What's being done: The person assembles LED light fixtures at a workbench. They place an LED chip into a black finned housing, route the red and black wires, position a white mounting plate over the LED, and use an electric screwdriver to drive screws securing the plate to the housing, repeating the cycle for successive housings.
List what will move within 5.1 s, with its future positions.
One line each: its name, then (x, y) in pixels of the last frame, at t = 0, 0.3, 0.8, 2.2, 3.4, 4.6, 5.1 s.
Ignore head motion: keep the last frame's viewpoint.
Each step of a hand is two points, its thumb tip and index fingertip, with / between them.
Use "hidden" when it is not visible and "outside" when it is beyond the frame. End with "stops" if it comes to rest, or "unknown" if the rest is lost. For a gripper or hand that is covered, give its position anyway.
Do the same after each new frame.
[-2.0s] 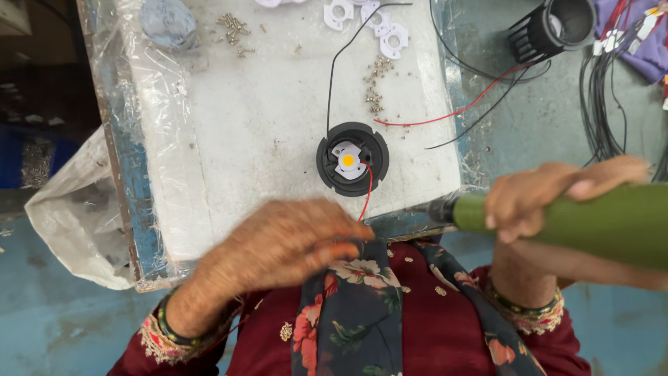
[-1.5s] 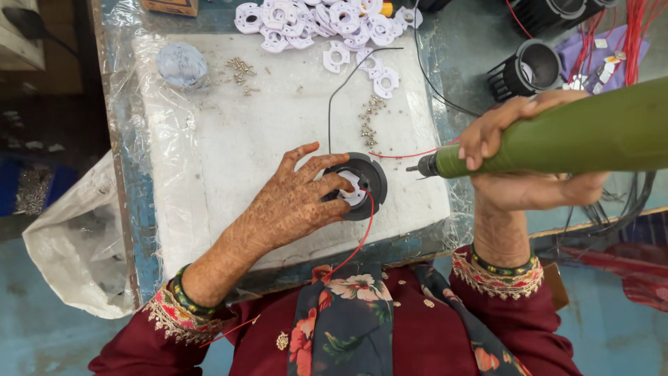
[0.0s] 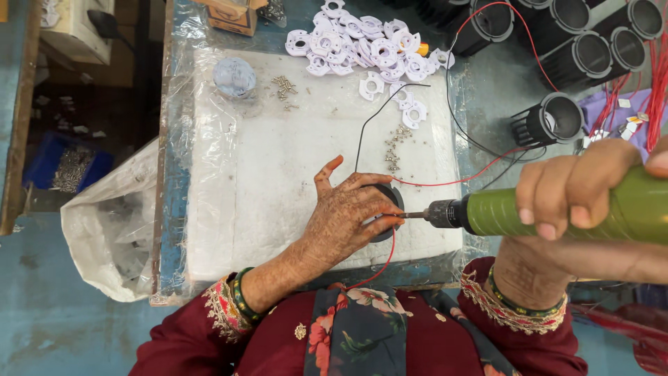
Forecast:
green electric screwdriver: (558, 209) (554, 212) (554, 213) (551, 216) (524, 212) (510, 206) (513, 228)
left hand: (393, 232)/(389, 223) (401, 234)/(388, 220) (404, 231)/(394, 219) (386, 228)/(393, 204) (349, 232)/(361, 226) (350, 233)/(361, 223) (350, 241)/(360, 231)
right hand: outside/(645, 178) outside/(628, 173) outside/(587, 189) outside/(573, 192) (592, 266)/(504, 186) (550, 254)/(475, 181) (533, 276)/(466, 197)

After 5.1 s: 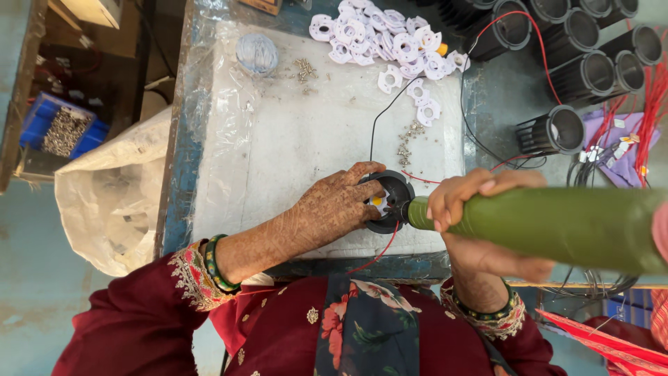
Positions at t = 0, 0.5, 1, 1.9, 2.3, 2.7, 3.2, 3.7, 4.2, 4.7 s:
black finned LED housing with red and black wires: (386, 202) (403, 204) (410, 204) (395, 203) (386, 203) (380, 202) (405, 205) stops
green electric screwdriver: (543, 223) (658, 100) (656, 97) (521, 132) (498, 131) (469, 149) hidden hidden hidden hidden
left hand: (361, 229)/(373, 220) (369, 233)/(382, 170) (378, 242)/(388, 164) (377, 232)/(383, 167) (373, 232)/(378, 166) (375, 224)/(374, 164) (334, 209)/(327, 153) (320, 250)/(330, 201) (336, 276)/(348, 224) (331, 279)/(327, 221)
right hand: (563, 270)/(494, 191) outside (557, 165)/(560, 139) (419, 170)/(431, 158) (398, 159)/(417, 149) (392, 158)/(402, 164) (380, 166)/(404, 144) (398, 315)/(408, 301) (402, 245)/(409, 234) (375, 226)/(381, 215)

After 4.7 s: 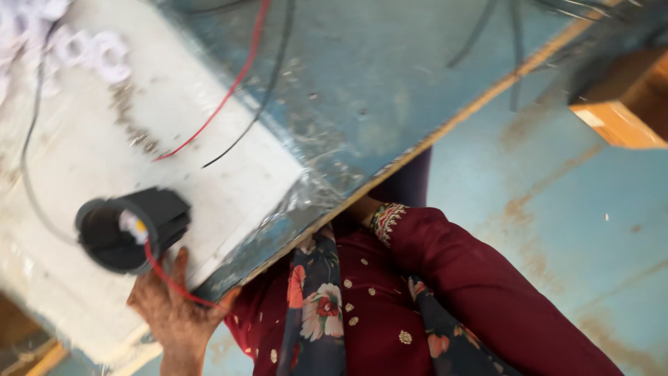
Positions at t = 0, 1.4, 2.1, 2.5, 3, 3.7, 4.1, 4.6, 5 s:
black finned LED housing with red and black wires: (132, 228) (132, 228) (132, 228) (147, 217) (152, 211) (149, 210) (154, 204) (161, 199) (161, 199)
left hand: (240, 288)/(180, 253) (141, 211)/(120, 203) outside (48, 281)/(37, 255) (140, 208)/(130, 196) (140, 212)/(126, 201) (145, 222)/(133, 206) (150, 215)/(135, 204) (151, 213)/(136, 201)
right hand: (295, 170)/(296, 152) (306, 205)/(302, 187) (205, 227)/(162, 168) (200, 224)/(150, 169) (211, 217)/(161, 160) (209, 216)/(158, 161) (214, 211)/(163, 157) (219, 206)/(172, 146) (219, 206)/(172, 153)

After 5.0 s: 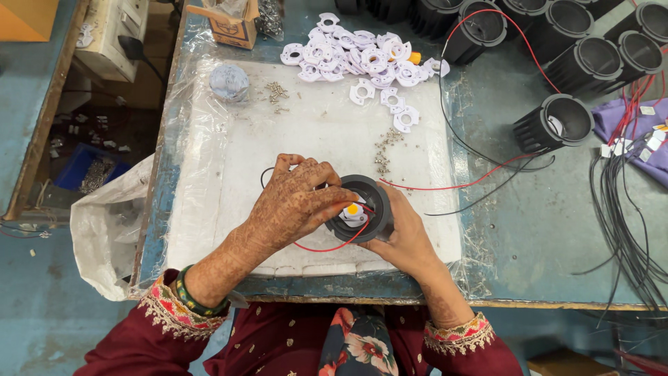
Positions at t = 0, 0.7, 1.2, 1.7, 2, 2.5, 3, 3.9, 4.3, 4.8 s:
black finned LED housing with red and black wires: (359, 209) (360, 210) (367, 211) (370, 207) (367, 209) (364, 210) (363, 208) (381, 213) (358, 191) (362, 193)
left hand: (344, 211)/(351, 198) (339, 199)/(347, 192) (347, 208)/(360, 201) (352, 213)/(368, 206) (349, 202)/(354, 197) (355, 192)/(360, 189) (359, 201)/(361, 194) (368, 211)/(374, 204) (355, 213)/(354, 208) (351, 205)/(353, 200)
right hand: (354, 239)/(372, 186) (354, 239)/(375, 183) (356, 239)/(376, 182) (360, 236)/(379, 180) (360, 237)/(379, 180) (360, 239)/(380, 179) (358, 237)/(380, 179) (367, 234)/(381, 183) (381, 229)/(384, 184) (384, 207)/(377, 201)

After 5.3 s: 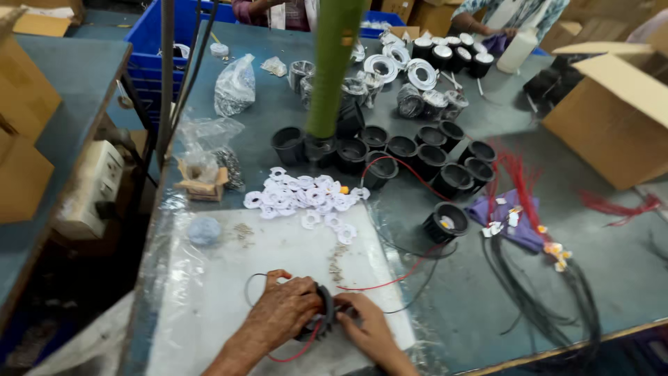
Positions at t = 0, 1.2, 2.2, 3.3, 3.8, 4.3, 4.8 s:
black finned LED housing with red and black wires: (318, 312) (316, 321) (322, 329) (312, 330) (312, 334) (359, 350) (375, 352)
left hand: (315, 309)/(318, 310) (299, 326)/(302, 319) (302, 337)/(303, 298) (303, 372)/(315, 303) (302, 367)/(319, 297) outside/(373, 309) outside/(392, 315)
right hand: (339, 315)/(337, 298) (348, 325)/(344, 315) (365, 334)/(358, 325) (361, 336)/(355, 334) (499, 373)/(493, 366) (492, 375)/(489, 368) outside

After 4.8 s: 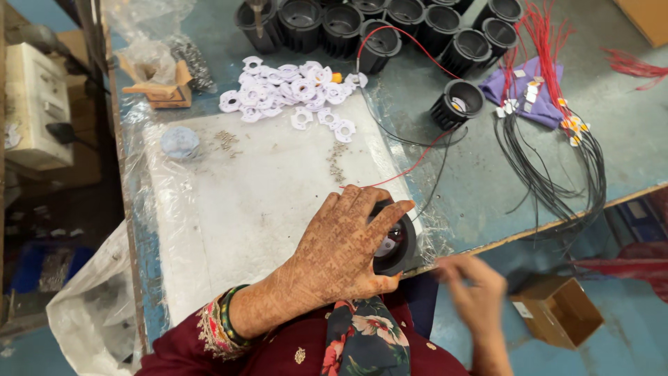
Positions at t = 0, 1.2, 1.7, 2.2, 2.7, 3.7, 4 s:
black finned LED housing with red and black wires: (389, 239) (362, 297) (373, 285) (497, 230) (524, 251) (527, 241) (541, 246)
left hand: (393, 280)/(407, 203) (361, 330)/(381, 261) (381, 314)/(386, 237) (417, 305)/(431, 289) (426, 344)/(455, 347) (313, 341)/(297, 333) (367, 282)/(379, 260)
right hand: (442, 262)/(440, 257) (369, 332)/(386, 243) (359, 319)/(375, 251) (516, 246)/(512, 208) (542, 264)/(544, 240) (544, 258)/(539, 227) (549, 258)/(578, 236)

